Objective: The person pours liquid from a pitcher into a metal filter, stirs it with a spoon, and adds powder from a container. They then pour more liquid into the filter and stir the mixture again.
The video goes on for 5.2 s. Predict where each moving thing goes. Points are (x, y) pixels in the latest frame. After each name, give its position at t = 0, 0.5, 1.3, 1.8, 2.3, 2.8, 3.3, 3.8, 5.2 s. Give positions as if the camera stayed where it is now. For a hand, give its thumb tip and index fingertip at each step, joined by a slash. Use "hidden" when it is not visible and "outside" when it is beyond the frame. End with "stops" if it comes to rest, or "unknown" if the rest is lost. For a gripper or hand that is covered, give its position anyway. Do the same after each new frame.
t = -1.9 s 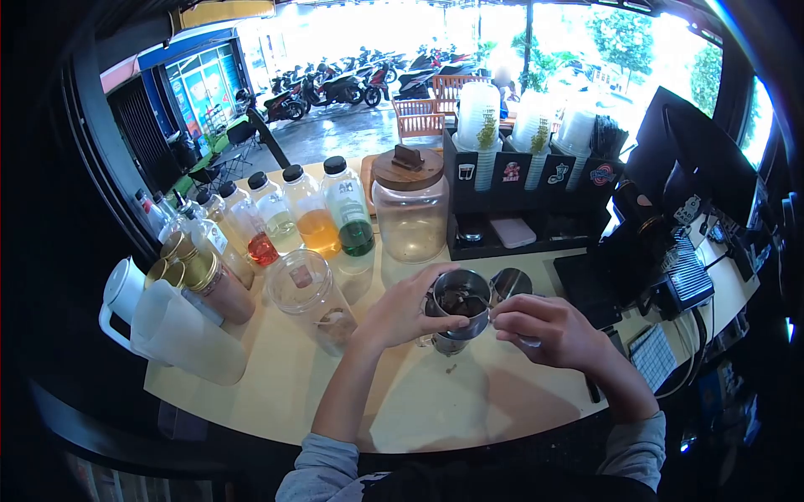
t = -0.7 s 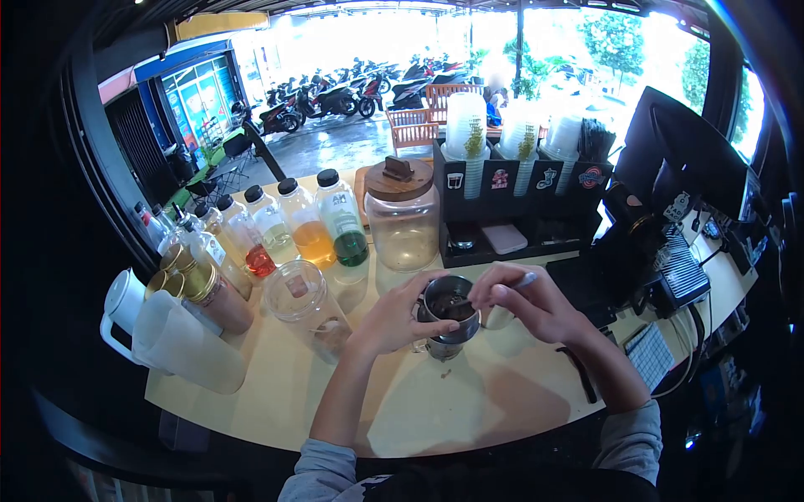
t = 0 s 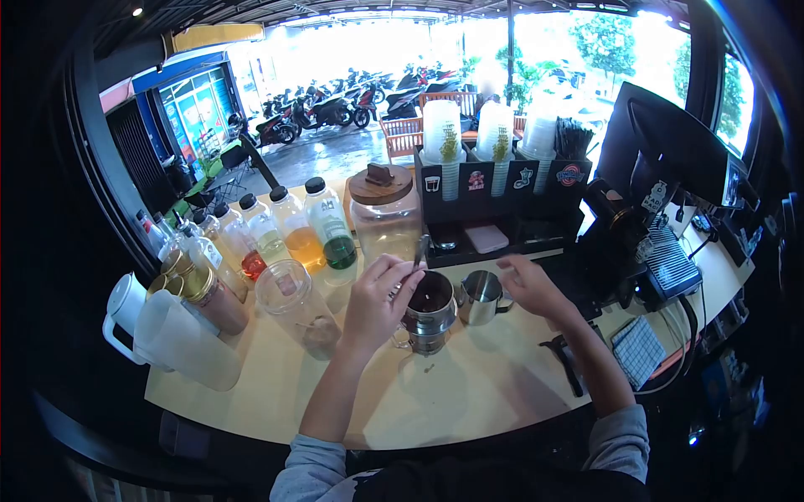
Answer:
metal spoon: (418, 266) (395, 268) (386, 259) (386, 259) (387, 260) (386, 261) (383, 264) (374, 270) (373, 269)
small steel pitcher: (480, 297) (487, 294) (458, 256) (451, 257) (450, 258) (449, 259) (455, 254) (447, 256) (448, 257)
left hand: (421, 276)/(416, 270) (398, 263)/(387, 267) (388, 255)/(377, 264) (389, 254)/(377, 264) (391, 254)/(379, 264) (389, 256)/(377, 264) (388, 264)/(379, 261) (379, 272)/(382, 262) (368, 270)/(379, 261)
right hand: (501, 275)/(502, 268) (512, 287)/(511, 297) (464, 238)/(484, 239) (454, 243)/(477, 238) (450, 246)/(474, 240) (447, 246)/(471, 240) (458, 243)/(481, 236) (447, 241)/(475, 235) (447, 245)/(474, 236)

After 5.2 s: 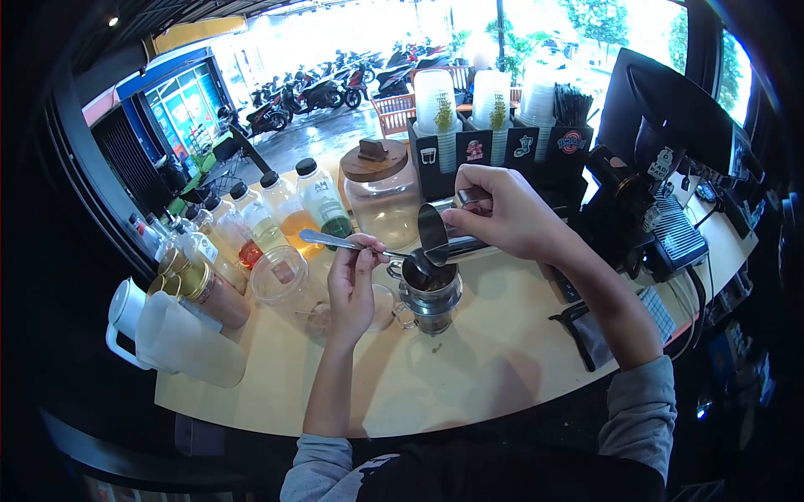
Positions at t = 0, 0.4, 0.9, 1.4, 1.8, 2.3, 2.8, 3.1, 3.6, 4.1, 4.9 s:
metal spoon: (371, 248) (359, 247) (358, 248) (367, 251) (372, 254) (404, 262) (431, 273) (448, 281) (458, 279) (461, 275) (466, 264)
small steel pitcher: (450, 231) (448, 227) (428, 230) (437, 232) (486, 247) (497, 281) (491, 292) stops
left hand: (366, 250)/(376, 240) (355, 249)/(363, 236) (357, 251)/(366, 239) (367, 254)/(375, 242) (376, 254)/(382, 250) (414, 264)/(419, 255) (434, 275)/(436, 265) (450, 290)/(442, 259) (442, 301)/(417, 247) (442, 301)/(419, 248) (435, 299)/(422, 238)
right hand: (448, 218)/(477, 207) (457, 215)/(478, 205) (453, 222)/(475, 211) (463, 220)/(488, 209) (507, 229)/(520, 233) (518, 262)/(527, 273) (512, 265)/(513, 241) (461, 305)/(451, 289) (463, 287)/(458, 278) (468, 283)/(460, 276) (488, 265)/(476, 269)

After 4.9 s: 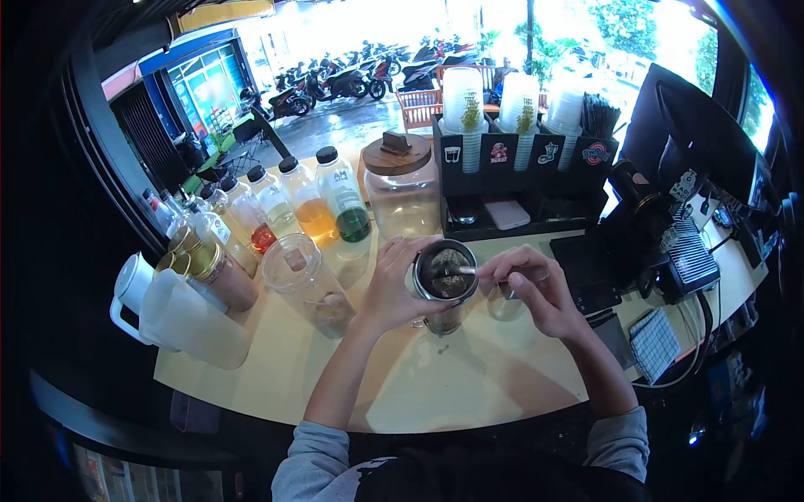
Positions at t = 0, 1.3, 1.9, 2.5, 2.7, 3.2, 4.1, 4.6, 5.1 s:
metal spoon: (484, 270) (487, 288) (490, 272) (510, 248) (506, 261) (492, 270) (493, 291) (499, 286) (499, 299)
right hand: (507, 274)/(494, 276) (516, 280)/(500, 285) (524, 247)/(505, 261) (556, 226)/(531, 235) (521, 250)/(505, 254) (505, 264)/(499, 264) (496, 295)/(501, 285) (502, 293)/(506, 281) (496, 316)/(502, 302)

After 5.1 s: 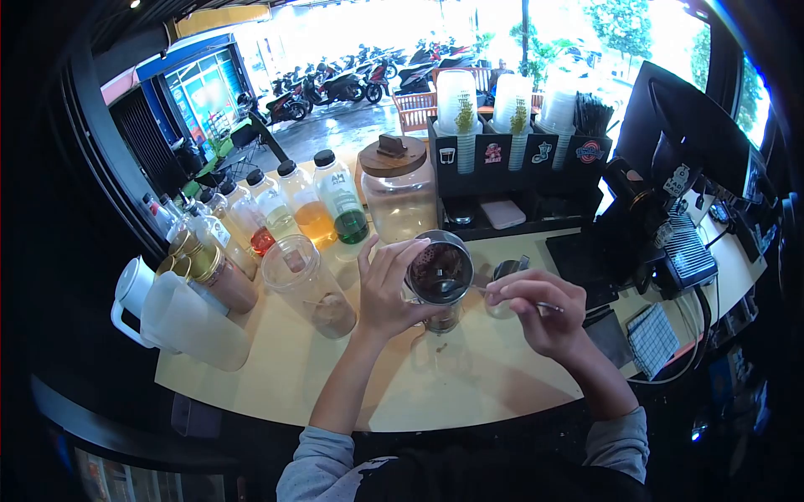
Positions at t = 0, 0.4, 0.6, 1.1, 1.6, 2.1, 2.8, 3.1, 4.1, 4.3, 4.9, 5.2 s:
metal spoon: (492, 294) (486, 280) (483, 282) (476, 270) (453, 276) (426, 255) (403, 247) stops
small steel pitcher: (504, 287) (504, 287) (504, 287) (504, 287) (508, 291) (509, 293) (512, 274) (501, 236) (460, 233) stops
left hand: (449, 300)/(426, 243) (445, 296)/(421, 235) (446, 297)/(425, 239) (447, 301)/(430, 240) (441, 281)/(442, 267) (427, 254)/(421, 248) (402, 242)/(391, 239) (396, 241)/(384, 232) stops
right hand: (491, 310)/(496, 296) (491, 289)/(491, 277) (486, 289)/(487, 278) (476, 277)/(472, 264) (475, 287)/(459, 266) (537, 270)/(529, 258) (534, 256)/(537, 268) (512, 210)/(530, 221) (455, 214)/(489, 208) (454, 213)/(490, 204) (450, 220)/(478, 207) (452, 217)/(483, 205)

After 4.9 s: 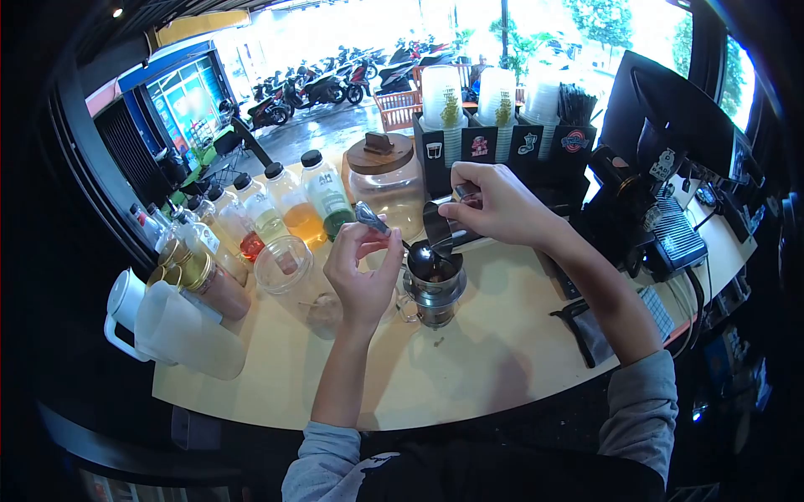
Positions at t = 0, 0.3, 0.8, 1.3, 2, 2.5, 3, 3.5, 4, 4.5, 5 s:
metal spoon: (396, 236) (395, 237) (389, 241) (379, 239) (363, 241) (367, 244) (374, 246) (388, 249) (407, 253) (428, 256) (466, 274)
small steel pitcher: (455, 225) (455, 222) (465, 217) (470, 215) (473, 221) (460, 221) (468, 217) (510, 231) (512, 267) stops
left hand: (396, 232)/(382, 227) (394, 233)/(380, 229) (385, 240)/(383, 234) (372, 240)/(381, 223) (352, 243)/(359, 224) (360, 246)/(366, 226) (369, 248)/(375, 227) (393, 250)/(394, 238) (405, 253)/(410, 245) (424, 261)/(429, 247) (450, 290)/(421, 235)
right hand: (443, 211)/(469, 197) (445, 208)/(475, 195) (459, 203)/(489, 195) (456, 200)/(491, 191) (455, 207)/(488, 195) (440, 210)/(475, 198) (453, 205)/(486, 194) (505, 213)/(525, 219) (528, 252)/(535, 265) (521, 259)/(524, 248) (464, 286)/(461, 271)

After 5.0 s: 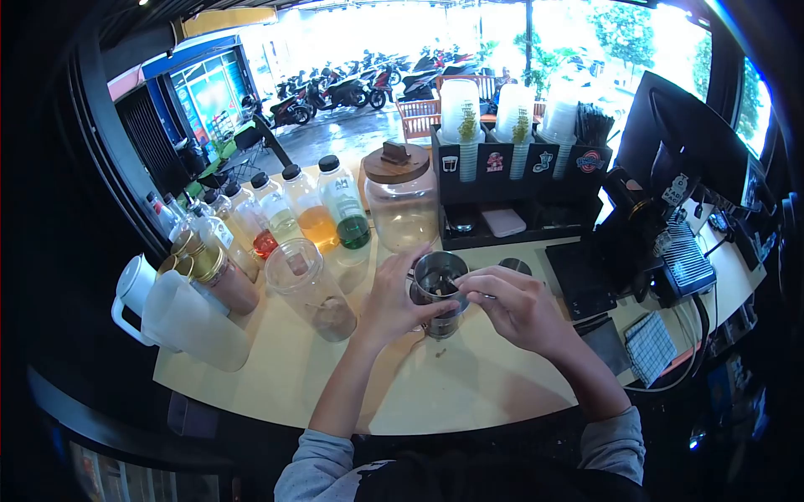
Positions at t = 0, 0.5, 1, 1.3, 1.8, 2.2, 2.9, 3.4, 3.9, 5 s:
metal spoon: (470, 290) (473, 286) (480, 270) (484, 268) (491, 265) (489, 270) (486, 259) (490, 254) (486, 257) (482, 257)
left hand: (454, 303)/(430, 247) (455, 305)/(430, 254) (447, 301)/(433, 242) (440, 302)/(434, 242) (438, 307)/(439, 245) (438, 308)/(438, 247) (440, 307)/(441, 248) (437, 304)/(434, 246) (445, 303)/(433, 245) (445, 304)/(427, 248)
right hand: (467, 301)/(465, 286) (476, 291)/(468, 283) (513, 268)/(498, 266) (524, 253)/(506, 259) (525, 240)/(507, 252) (523, 242)/(506, 255) (504, 229)/(492, 248) (521, 216)/(505, 232) (505, 233)/(494, 244) (492, 242)/(494, 246)

